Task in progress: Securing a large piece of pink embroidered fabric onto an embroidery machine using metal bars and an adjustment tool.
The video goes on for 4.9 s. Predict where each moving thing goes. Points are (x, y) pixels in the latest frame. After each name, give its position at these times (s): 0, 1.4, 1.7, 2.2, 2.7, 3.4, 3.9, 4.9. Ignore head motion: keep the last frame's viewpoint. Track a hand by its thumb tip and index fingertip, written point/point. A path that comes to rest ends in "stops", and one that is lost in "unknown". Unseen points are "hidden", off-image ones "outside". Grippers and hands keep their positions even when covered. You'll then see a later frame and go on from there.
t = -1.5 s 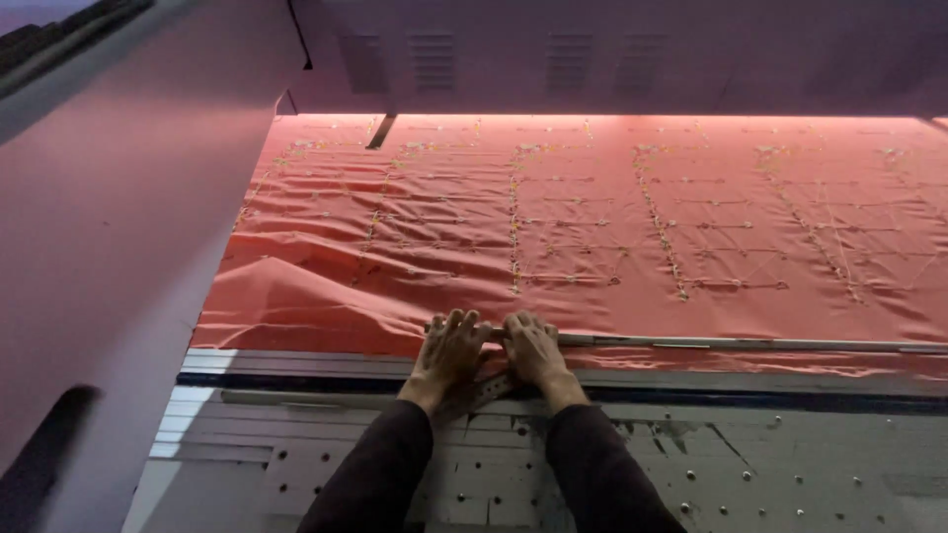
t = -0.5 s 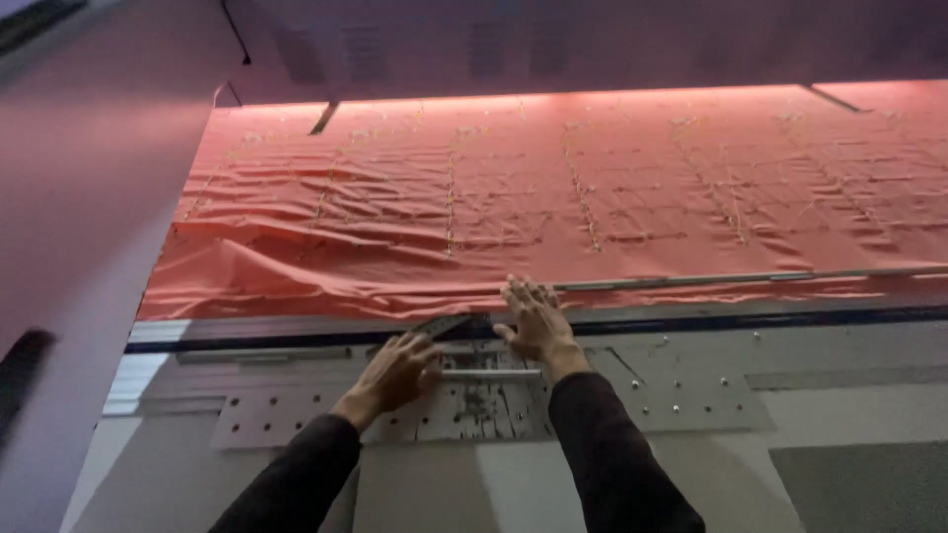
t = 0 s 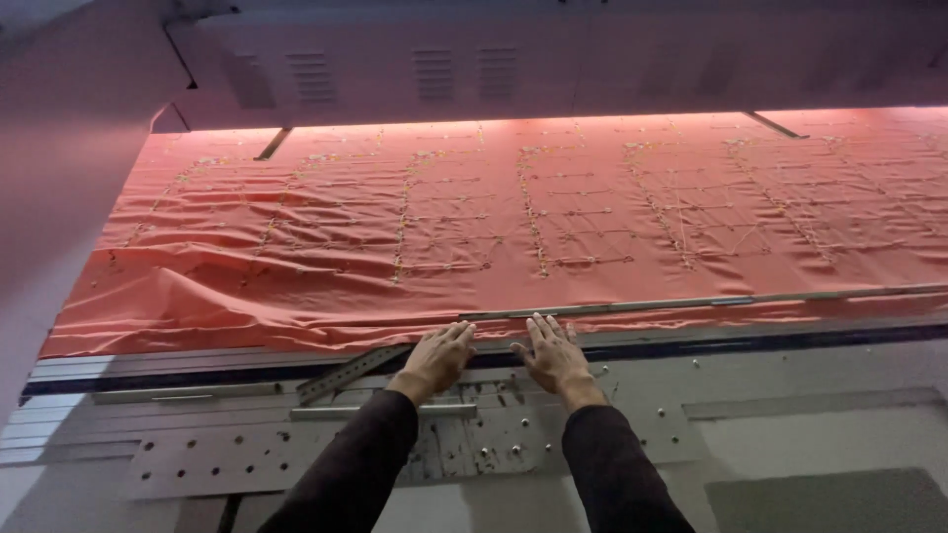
metal clamp bar: (541, 311) (528, 313) (526, 317) (545, 388) (517, 395) stops
metal clamp bar: (689, 302) (689, 302) (689, 302) (689, 302) (689, 302) (689, 301) (686, 302) (730, 329)
left hand: (471, 351)/(474, 328) (557, 277)/(542, 288) (579, 296)/(551, 292) (624, 387)/(595, 379) (768, 316)/(761, 309) (789, 288)/(781, 285) (777, 293)/(771, 290) (868, 321)/(841, 310)
right hand: (515, 348)/(528, 323) (564, 273)/(580, 284) (591, 268)/(613, 289) (693, 323)/(687, 301) (769, 300)/(761, 298) (808, 286)/(809, 284) (812, 289)/(814, 289) (866, 289)/(859, 285)

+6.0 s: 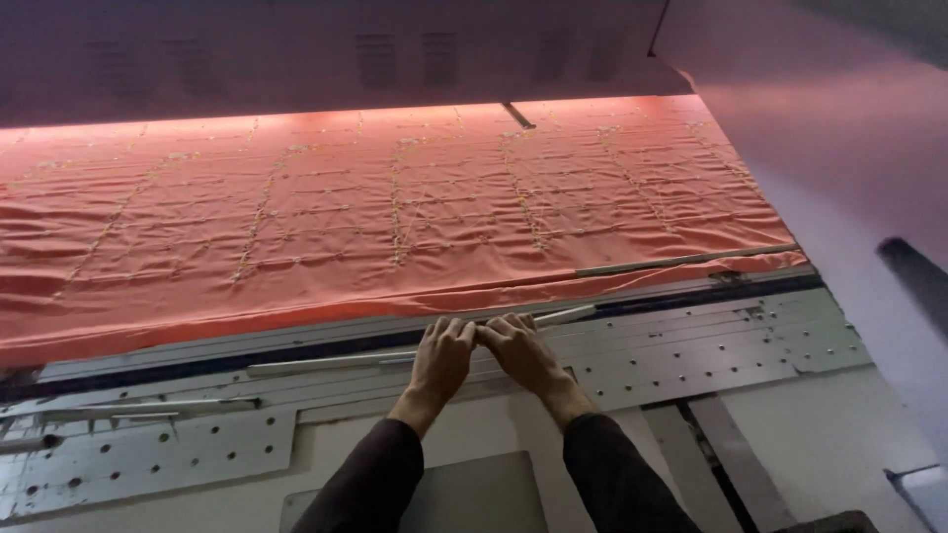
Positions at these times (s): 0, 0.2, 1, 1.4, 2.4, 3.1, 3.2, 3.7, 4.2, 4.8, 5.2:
metal clamp bar: (644, 265) (644, 265) (648, 262) (648, 261) (674, 265) (698, 324) (698, 324) (698, 324) (698, 324) hidden hidden
left hand: (476, 347)/(473, 326) (479, 358)/(474, 354) (659, 248)/(643, 246) (656, 246)/(642, 241) (698, 254)/(683, 249) (774, 263)/(757, 228) (815, 254)/(800, 217) outside outside unknown
right hand: (480, 343)/(481, 341) (539, 342)/(531, 328) (667, 240)/(673, 241) (665, 245)/(671, 238) (712, 205)/(712, 215) (773, 258)/(777, 230) (828, 256)/(834, 228) outside outside unknown

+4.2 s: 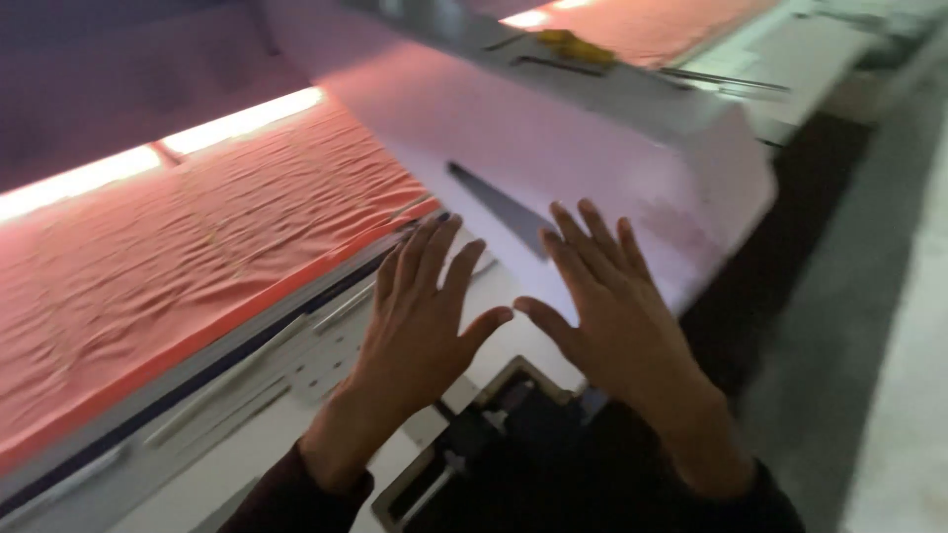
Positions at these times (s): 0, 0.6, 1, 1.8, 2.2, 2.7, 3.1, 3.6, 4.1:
left hand: (508, 311)/(478, 245) (829, 132)/(836, 51) (777, 150)/(801, 76) outside outside outside outside outside outside
right hand: (521, 307)/(542, 231) (862, 131)/(900, 76) (797, 155)/(831, 101) (45, 429)/(60, 348) outside outside outside outside outside

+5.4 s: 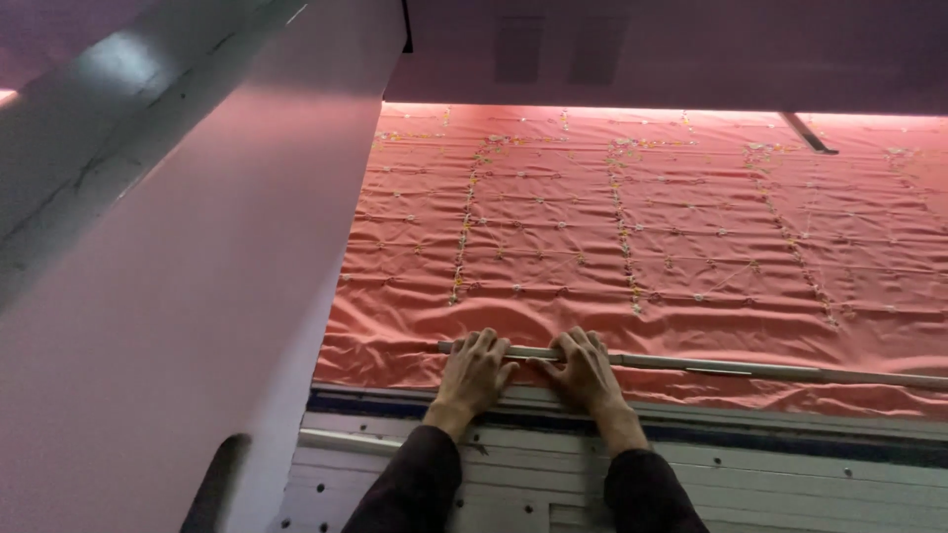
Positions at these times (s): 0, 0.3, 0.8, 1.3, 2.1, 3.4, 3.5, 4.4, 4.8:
metal clamp bar: (526, 352) (523, 352) (520, 352) (533, 471) (508, 452) stops
metal clamp bar: (718, 367) (718, 367) (718, 367) (718, 367) (649, 358) (710, 444) (725, 448) (706, 448) (706, 448)
metal clamp bar: (886, 379) (886, 379) (886, 379) (886, 379) (886, 379) (865, 370) (864, 368) (846, 354) (865, 367)
left hand: (514, 367)/(507, 349) (513, 362)/(503, 356) (517, 362)/(502, 350) (540, 489)/(517, 435) (621, 363)/(602, 349) (653, 452)/(618, 430) (676, 461)/(640, 424) (744, 360)/(737, 348) (746, 358)/(745, 364)
right hand: (536, 367)/(550, 352) (540, 368)/(555, 357) (545, 332)/(559, 361) (681, 363)/(692, 347) (643, 364)/(656, 352) (781, 373)/(794, 364) (775, 373)/(785, 362) (751, 347)/(751, 344) (749, 366)/(726, 379)

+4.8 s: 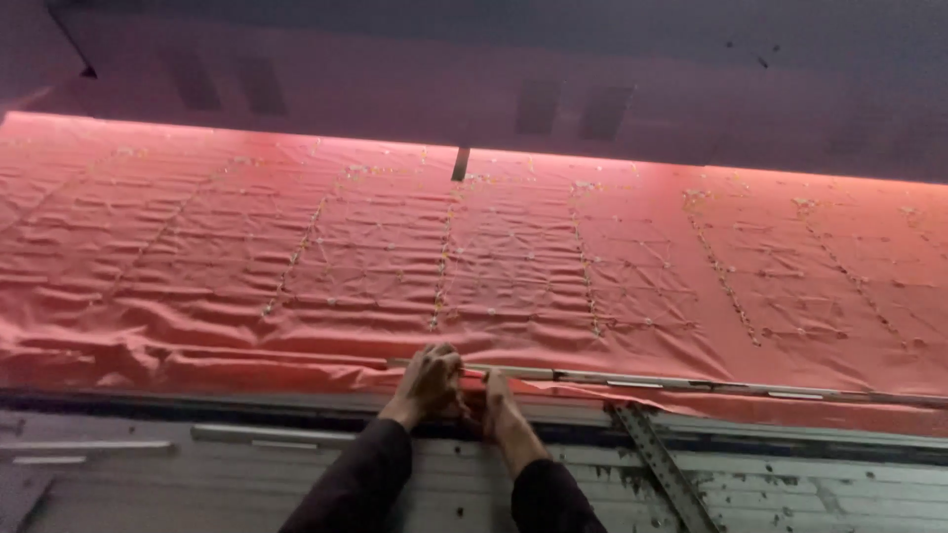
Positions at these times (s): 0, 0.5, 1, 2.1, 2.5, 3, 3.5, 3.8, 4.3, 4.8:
metal clamp bar: (471, 369) (465, 373) (462, 372) (479, 453) (481, 471) (438, 497) stops
metal clamp bar: (640, 381) (640, 381) (640, 381) (640, 381) (640, 381) (613, 384) (607, 388) (615, 386) (605, 379) (667, 502)
left hand: (458, 369)/(457, 374) (465, 379)/(463, 372) (468, 381)/(465, 374) (477, 455)/(489, 435) (482, 480)/(478, 459) (595, 404)/(580, 398) (578, 386)/(572, 379) (578, 397)/(574, 387) (578, 382)/(570, 382) (627, 507)/(620, 485)
right hand: (477, 377)/(465, 390) (474, 368)/(472, 394) (480, 374)/(473, 402) (615, 408)/(579, 417) (649, 435)/(633, 441) (608, 398)/(598, 402) (602, 377)/(597, 408) (619, 389)/(613, 414) (630, 406)/(633, 387) (700, 427)/(707, 419)

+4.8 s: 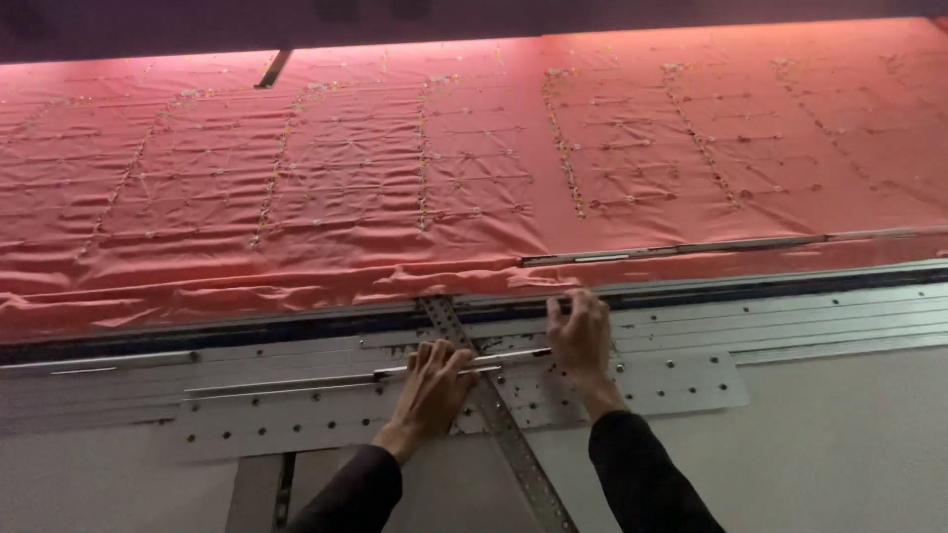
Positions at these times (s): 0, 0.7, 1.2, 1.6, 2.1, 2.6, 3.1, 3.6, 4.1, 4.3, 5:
metal clamp bar: (467, 363) (427, 369) (427, 369) (427, 369) (427, 369) (427, 369) (427, 369) (427, 369) (427, 369) hidden hidden
metal clamp bar: (600, 256) (600, 256) (593, 254) (580, 259) (578, 251) (616, 319) (563, 339) stops
metal clamp bar: (752, 244) (752, 244) (752, 244) (752, 244) (752, 244) (752, 244) (703, 248) (682, 244) (704, 309) (698, 317) (621, 341)
metal clamp bar: (886, 234) (886, 234) (886, 234) (886, 234) (886, 234) (886, 234) (886, 234) (886, 234) (886, 234) (886, 234) (843, 232)
left hand: (477, 379)/(473, 361) (576, 305)/(574, 300) (562, 289)/(556, 284) (555, 279)/(540, 273) (559, 262)/(545, 267) (590, 341)/(571, 328) (659, 261)/(649, 259) (645, 250)/(635, 258) (677, 321)/(664, 316) (696, 312)/(681, 296) (760, 256)/(729, 252)
right hand: (552, 299)/(566, 292) (588, 309)/(593, 300) (584, 259)/(582, 298) (576, 274)/(572, 301) (592, 268)/(583, 298) (682, 260)/(665, 278) (667, 256)/(666, 285) (675, 265)/(671, 301) (773, 258)/(755, 267) (787, 252)/(792, 254) (761, 258)/(775, 249)

